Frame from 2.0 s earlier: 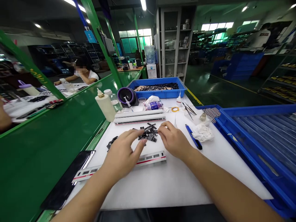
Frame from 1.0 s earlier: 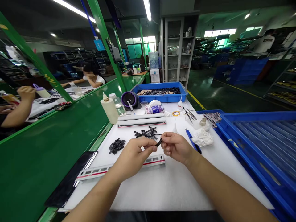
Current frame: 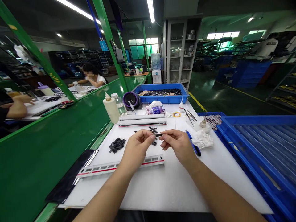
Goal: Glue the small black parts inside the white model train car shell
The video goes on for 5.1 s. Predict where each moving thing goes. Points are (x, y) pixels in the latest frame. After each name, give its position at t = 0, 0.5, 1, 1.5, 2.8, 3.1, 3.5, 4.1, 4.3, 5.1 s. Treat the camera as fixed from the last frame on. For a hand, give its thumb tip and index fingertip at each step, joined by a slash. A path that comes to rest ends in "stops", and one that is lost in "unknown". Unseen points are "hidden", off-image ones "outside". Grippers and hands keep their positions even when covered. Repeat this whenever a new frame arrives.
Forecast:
white model train car shell with red stripe: (119, 166) (119, 166) (119, 166) (119, 166) (111, 171) (101, 179) (100, 180) (103, 176) (104, 175) (106, 174)
small white glue bottle: (175, 126) (175, 126) (175, 126) (175, 126) (174, 133) (171, 129) (175, 130) (166, 140) (163, 145) (161, 145)
small black plastic part: (158, 135) (165, 142) (159, 145) (123, 142) hidden hidden hidden hidden hidden hidden
left hand: (156, 134)/(153, 137) (161, 144)/(164, 145) (159, 146)/(160, 146) (122, 142)/(121, 145) (148, 160)/(156, 157) (142, 162)/(150, 160) (142, 163)/(149, 158) (144, 163)/(150, 159) (144, 162)/(151, 158) (146, 163)/(153, 157)
right hand: (162, 136)/(160, 134) (166, 138)/(167, 140) (164, 144)/(163, 147) (163, 141)/(163, 144) (172, 136)/(174, 126) (169, 130)/(169, 122) (177, 130)/(175, 126) (163, 136)/(163, 144) (157, 143)/(159, 151) (154, 143)/(157, 150)

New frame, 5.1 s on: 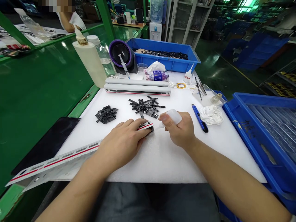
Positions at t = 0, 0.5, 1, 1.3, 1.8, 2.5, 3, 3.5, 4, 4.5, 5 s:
white model train car shell with red stripe: (86, 154) (86, 153) (88, 153) (88, 153) (86, 154) (91, 152) (83, 152) (85, 153) (92, 149) (83, 152) (80, 152)
small white glue bottle: (171, 118) (171, 118) (173, 117) (187, 113) (188, 95) (176, 103) stops
thin metal pick: hidden hidden hidden hidden hidden (221, 89) (243, 85) (155, 124) (248, 77) (231, 86) hidden
right hand: (160, 115)/(161, 124) (161, 114)/(164, 127) (162, 114)/(169, 129) (181, 105)/(175, 117) (184, 96)/(184, 90) (222, 88)/(224, 88) (236, 83)/(234, 88) (155, 120)/(156, 123) (248, 77)/(245, 82) (220, 86)/(223, 83) (170, 120)/(166, 118)

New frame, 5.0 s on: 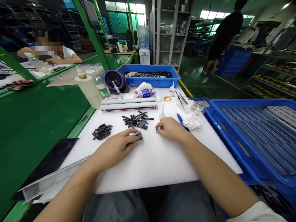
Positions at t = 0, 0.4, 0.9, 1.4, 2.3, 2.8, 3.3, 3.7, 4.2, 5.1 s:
white model train car shell with red stripe: (81, 166) (80, 165) (82, 163) (130, 153) (133, 152) (133, 152) (133, 152) (133, 152) (133, 152) (136, 153)
small black plastic part: (157, 130) (158, 132) (160, 130) (165, 111) (157, 115) (157, 116) (156, 117) (154, 120) (151, 123) hidden
left hand: (134, 143)/(142, 140) (139, 142)/(142, 139) (138, 145)/(143, 140) (170, 151)/(174, 150) (153, 123)/(156, 113) (153, 122)/(155, 116) (152, 122)/(154, 116) (152, 123)/(152, 119) (78, 150)/(88, 140) (88, 176)/(85, 159)
right hand: (158, 130)/(155, 129) (159, 130)/(157, 133) (161, 128)/(160, 131) (168, 110)/(167, 112) (160, 114)/(161, 120) (159, 116)/(161, 121) (158, 117)/(160, 122) (156, 119)/(159, 124) (155, 121)/(156, 124) (90, 176)/(85, 178)

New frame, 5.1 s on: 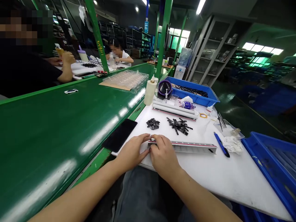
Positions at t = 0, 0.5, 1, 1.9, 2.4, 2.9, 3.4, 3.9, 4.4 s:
small white glue bottle: (200, 128) (200, 128) (205, 120) (171, 133) (167, 134) (167, 133) stops
left hand: (148, 149)/(150, 136) (148, 146)/(150, 145) (158, 143)/(152, 142) (159, 145)/(154, 142) stops
right hand: (153, 148)/(149, 149) (222, 125)/(229, 119) (206, 120)/(203, 115) (163, 129)/(165, 136) (160, 129)/(166, 141) stops

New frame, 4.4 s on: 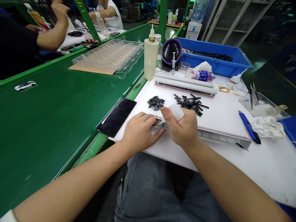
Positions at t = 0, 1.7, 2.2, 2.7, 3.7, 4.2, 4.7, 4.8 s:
white model train car shell with red stripe: (200, 133) hidden hidden (191, 128) (197, 133) (198, 132) (192, 129) (192, 129)
small white glue bottle: (175, 113) (223, 105) (219, 107) stops
thin metal pick: hidden hidden (285, 98) (249, 106) (155, 126) (156, 126) outside outside
right hand: (162, 109)/(173, 126) (224, 110)/(227, 97) (294, 98)/outside unknown

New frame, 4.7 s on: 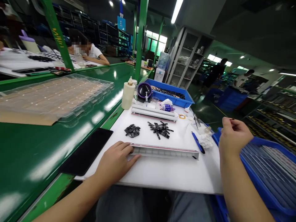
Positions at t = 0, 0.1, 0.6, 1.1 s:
right hand: (224, 120)/(224, 122) (226, 118)/(226, 121) (216, 123)/(218, 122) (186, 156)/(180, 145)

